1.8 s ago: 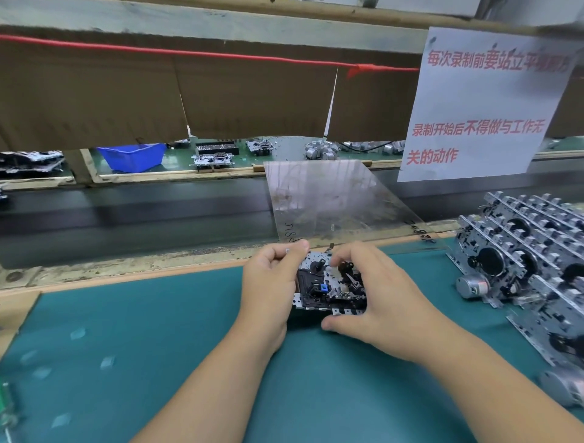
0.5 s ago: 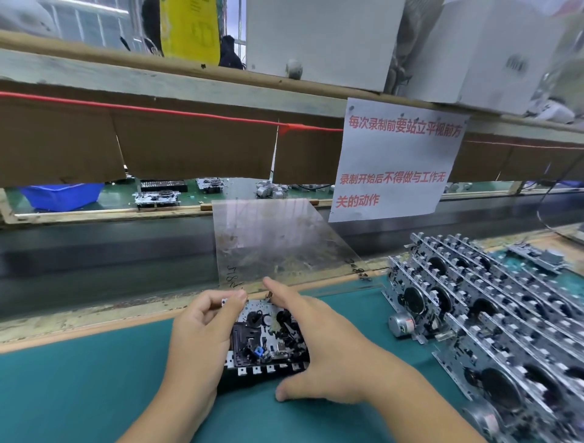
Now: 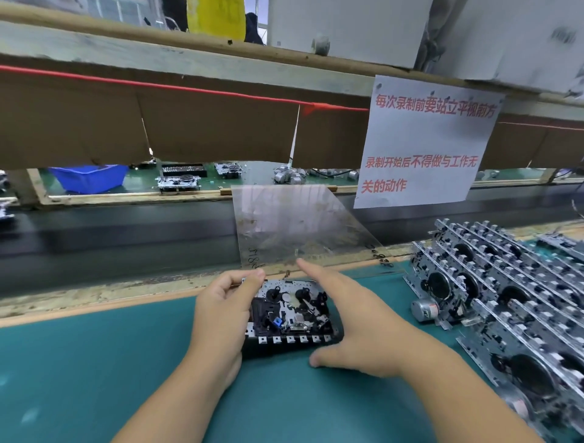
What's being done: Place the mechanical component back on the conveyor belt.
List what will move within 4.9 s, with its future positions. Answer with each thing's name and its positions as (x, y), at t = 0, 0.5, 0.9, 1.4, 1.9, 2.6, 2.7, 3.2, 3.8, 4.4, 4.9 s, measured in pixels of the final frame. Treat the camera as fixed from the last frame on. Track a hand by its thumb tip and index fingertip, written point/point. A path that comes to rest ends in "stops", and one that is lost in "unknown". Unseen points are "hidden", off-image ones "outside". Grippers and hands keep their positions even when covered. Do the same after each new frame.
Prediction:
metal cassette mechanism with motor: (288, 312) (289, 315) (285, 318) (286, 324) (286, 326) (288, 326) (288, 325) (287, 309) (408, 275) (401, 278) (401, 278)
metal cassette mechanism with motor: (518, 365) (518, 365) (518, 365) (518, 365) (518, 365) (518, 365) (518, 365) (518, 365) (518, 365) (509, 360) (368, 332)
left hand: (267, 271)/(268, 277) (265, 270)/(267, 275) (265, 274)/(269, 275) (269, 279)/(281, 279) (275, 300)/(281, 281) (267, 279)/(281, 282) (266, 280)/(281, 281) (253, 275)/(266, 278) (266, 278)/(275, 284) (273, 286)/(283, 287) (280, 270)/(298, 288)
right hand: (306, 362)/(297, 257) (311, 364)/(294, 268) (311, 370)/(299, 298) (312, 355)/(304, 300) (312, 357)/(311, 318) (310, 346)/(305, 293) (310, 344)/(299, 289) (294, 348)/(300, 303) (398, 260)/(418, 249) (498, 358)/(530, 333) (390, 356)/(374, 335)

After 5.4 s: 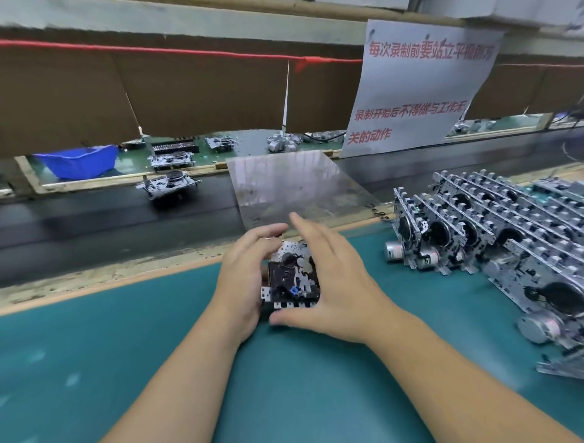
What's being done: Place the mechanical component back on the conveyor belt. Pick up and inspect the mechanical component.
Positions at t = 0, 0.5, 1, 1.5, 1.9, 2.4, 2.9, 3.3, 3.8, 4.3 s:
left hand: (280, 242)/(289, 229) (283, 231)/(292, 243) (274, 229)/(287, 241) (274, 228)/(286, 242) (273, 228)/(286, 241) (277, 227)/(288, 241) (272, 229)/(284, 242) (270, 227)/(283, 237) stops
right hand: (270, 321)/(289, 214) (259, 317)/(280, 230) (265, 315)/(280, 238) (272, 312)/(289, 278) (273, 317)/(289, 274) (280, 320)/(277, 232) (295, 317)/(291, 226) (298, 320)/(292, 227) (316, 313)/(296, 231) (321, 314)/(300, 230)

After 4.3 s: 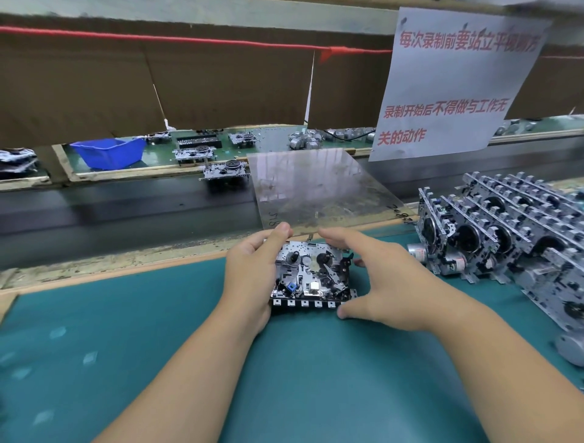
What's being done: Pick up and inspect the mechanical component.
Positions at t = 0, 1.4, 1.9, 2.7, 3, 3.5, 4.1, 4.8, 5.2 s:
metal cassette mechanism with motor: (311, 275) (311, 276) (311, 276) (308, 262) (306, 260) (562, 323) (546, 310) hidden hidden
metal cassette mechanism with motor: hidden hidden hidden hidden (284, 163) (284, 163) (284, 163) (281, 163) (286, 208)
left hand: (290, 223)/(297, 234) (300, 225)/(305, 235) (308, 249)/(308, 230) (285, 231)/(296, 230) (279, 231)/(282, 237) (300, 243)/(302, 251) (298, 242)/(304, 246) (295, 242)/(299, 244) (239, 207)/(234, 195)
right hand: (335, 314)/(318, 226) (330, 314)/(332, 264) (328, 313)/(322, 255) (324, 289)/(324, 249) (314, 295)/(316, 252) (553, 321)/(578, 296) (527, 325)/outside (294, 164)/(298, 157) (294, 171)/(308, 194)

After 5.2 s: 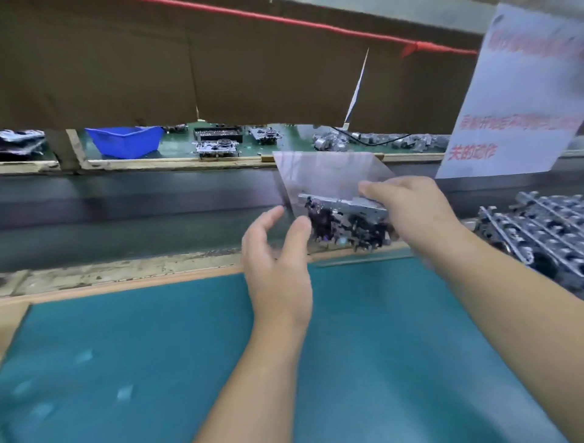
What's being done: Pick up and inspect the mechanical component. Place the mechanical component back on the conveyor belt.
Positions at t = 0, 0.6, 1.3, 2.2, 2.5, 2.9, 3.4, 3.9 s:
metal cassette mechanism with motor: (347, 222) (402, 323) (400, 314) (384, 302) stops
left hand: (303, 220)/(290, 204) (381, 262)/(386, 262) (384, 263)/(379, 262) (353, 254)/(360, 251) (361, 253)/(365, 253) (347, 255)/(358, 249) stops
right hand: (359, 181)/(365, 206) (367, 379)/(391, 239) (368, 348)/(371, 270) (363, 344)/(375, 257) (362, 351)/(383, 246) (377, 364)/(394, 234) (381, 347)/(393, 240) (392, 362)/(394, 241)

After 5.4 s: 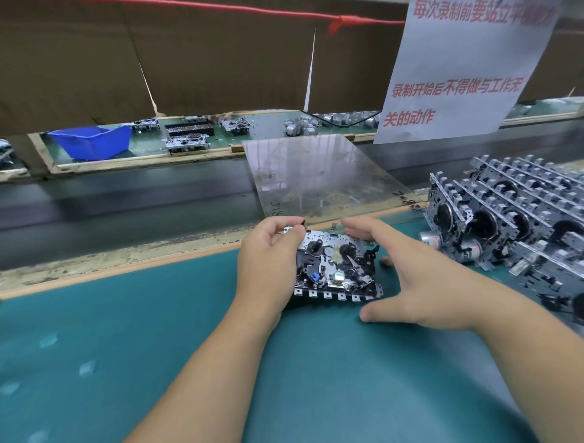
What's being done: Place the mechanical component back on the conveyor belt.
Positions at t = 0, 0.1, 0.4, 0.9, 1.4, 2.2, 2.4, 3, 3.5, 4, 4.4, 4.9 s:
metal cassette mechanism with motor: (334, 267) (335, 267) (334, 265) (331, 266) (330, 264) (338, 270) (327, 280) (332, 262) (331, 253) (328, 261) (335, 238) (500, 284)
left hand: (305, 226)/(311, 220) (306, 226)/(313, 219) (304, 228)/(311, 222) (306, 225)/(314, 220) (301, 225)/(309, 222) (314, 229)/(323, 231) (305, 235)/(312, 226) (297, 229)/(303, 223) (288, 241)/(303, 230) (298, 223)/(315, 222) (282, 211)/(300, 232) (295, 228)/(311, 231)
right hand: (358, 318)/(339, 224) (358, 311)/(340, 229) (329, 304)/(329, 247) (317, 312)/(319, 251) (324, 282)/(341, 281) (337, 270)/(343, 285) (276, 269)/(286, 278) (342, 301)/(345, 230) (357, 286)/(352, 236) (368, 313)/(350, 234) (331, 256)/(342, 236) (490, 282)/(524, 285)

